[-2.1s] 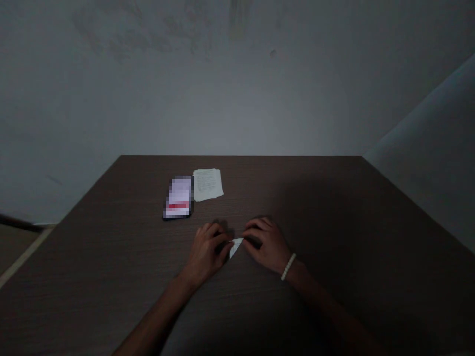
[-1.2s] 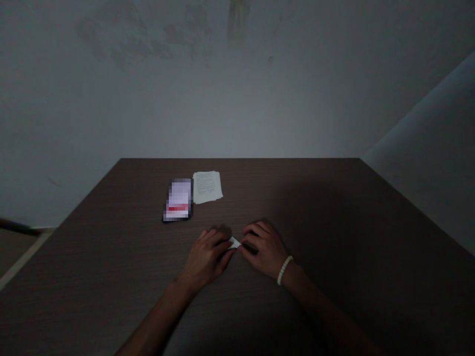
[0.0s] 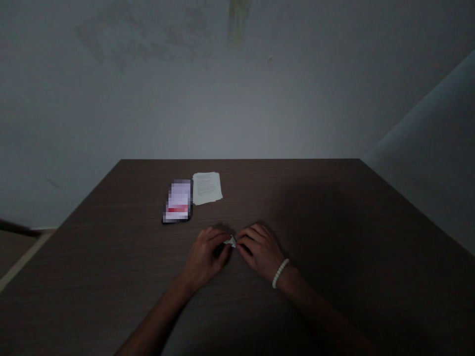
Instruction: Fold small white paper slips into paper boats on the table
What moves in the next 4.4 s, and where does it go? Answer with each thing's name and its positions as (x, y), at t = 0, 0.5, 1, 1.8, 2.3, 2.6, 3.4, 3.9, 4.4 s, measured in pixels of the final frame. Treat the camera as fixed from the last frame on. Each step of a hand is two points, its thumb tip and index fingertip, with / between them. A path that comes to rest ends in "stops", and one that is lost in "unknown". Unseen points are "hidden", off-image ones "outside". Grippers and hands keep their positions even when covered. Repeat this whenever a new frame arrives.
left hand: (229, 245)/(233, 240) (228, 241)/(231, 239) (232, 242)/(237, 239) (230, 246)/(240, 241) (225, 250)/(238, 244) (229, 253)/(238, 249) (234, 251)/(235, 247) (233, 253)/(236, 252) (233, 254)/(238, 251)

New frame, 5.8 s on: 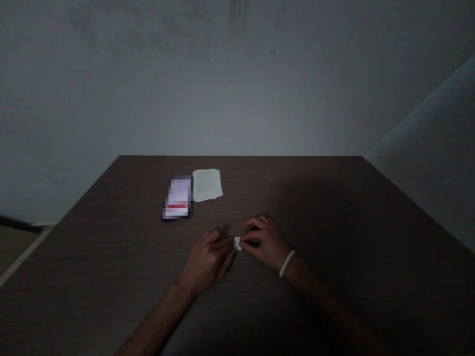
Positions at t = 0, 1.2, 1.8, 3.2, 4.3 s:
left hand: (235, 251)/(238, 247) (235, 247)/(237, 246) (230, 243)/(236, 244) (230, 240)/(230, 237) (234, 247)/(238, 239)
right hand: (240, 243)/(240, 244) (240, 250)/(242, 247) (240, 249)/(241, 248) (244, 256)/(233, 254) (242, 246)/(241, 244)

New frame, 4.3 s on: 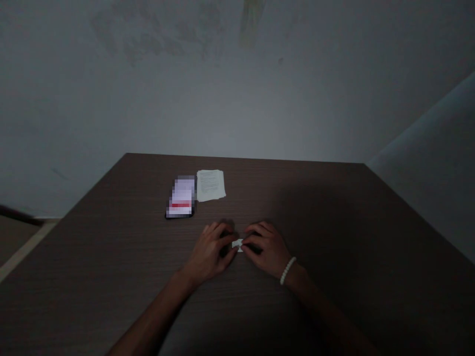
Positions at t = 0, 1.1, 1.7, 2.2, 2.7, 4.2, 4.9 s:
left hand: (236, 247)/(240, 240) (237, 248)/(239, 246) (238, 249)/(238, 252) (235, 247)/(239, 248) (235, 249)/(242, 249) (234, 248)/(237, 249) (228, 244)/(229, 245)

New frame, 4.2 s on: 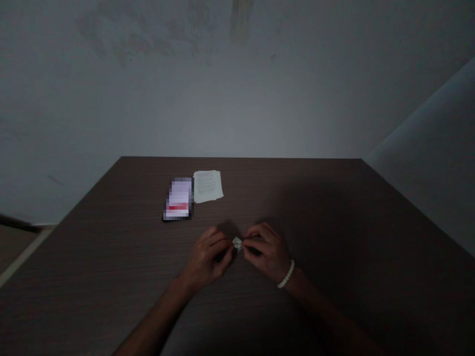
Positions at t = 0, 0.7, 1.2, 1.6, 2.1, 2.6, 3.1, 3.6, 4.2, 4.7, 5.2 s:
left hand: (232, 249)/(236, 250) (227, 245)/(228, 246) (225, 246)/(231, 239) (227, 245)/(234, 239) (234, 244)/(237, 241) (232, 242)/(234, 245) (231, 241)/(233, 246) (231, 241)/(233, 247) (230, 248)/(233, 249) (228, 251)/(234, 250) (231, 252)/(232, 254)

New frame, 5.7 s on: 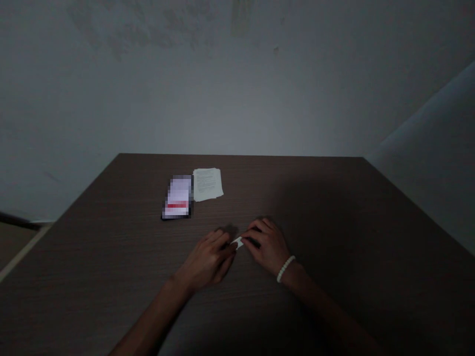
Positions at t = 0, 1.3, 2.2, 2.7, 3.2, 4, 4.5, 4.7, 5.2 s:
left hand: (232, 255)/(240, 247) (236, 256)/(242, 250) (233, 250)/(239, 244) (233, 251)/(236, 249) (232, 250)/(238, 246) (232, 236)/(229, 239) (228, 234)/(224, 237) (222, 232)/(219, 235) (227, 242)/(232, 234)
right hand: (243, 239)/(242, 239) (250, 237)/(250, 238) (242, 238)/(242, 239) (239, 235)/(243, 237) (243, 236)/(243, 237) (242, 250)/(237, 247) (242, 249)/(237, 247) (242, 250)/(238, 247) (246, 244)/(240, 242)

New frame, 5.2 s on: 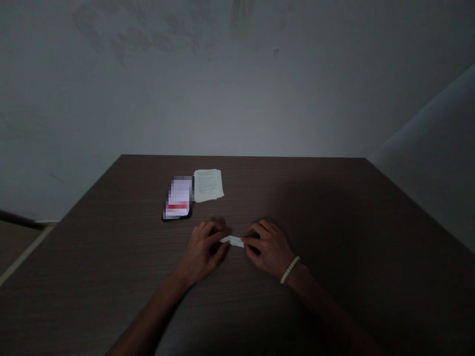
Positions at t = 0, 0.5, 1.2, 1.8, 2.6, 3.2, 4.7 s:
left hand: (226, 243)/(232, 235) (228, 252)/(238, 244) (226, 249)/(232, 242) (224, 251)/(234, 237) (221, 255)/(228, 241) (220, 253)/(225, 241) (234, 232)/(233, 239)
right hand: (246, 245)/(240, 243) (248, 244)/(241, 241) (251, 246)/(237, 240) (249, 246)/(237, 240) (249, 246)/(237, 241) (251, 245)/(237, 240) (249, 235)/(243, 231)

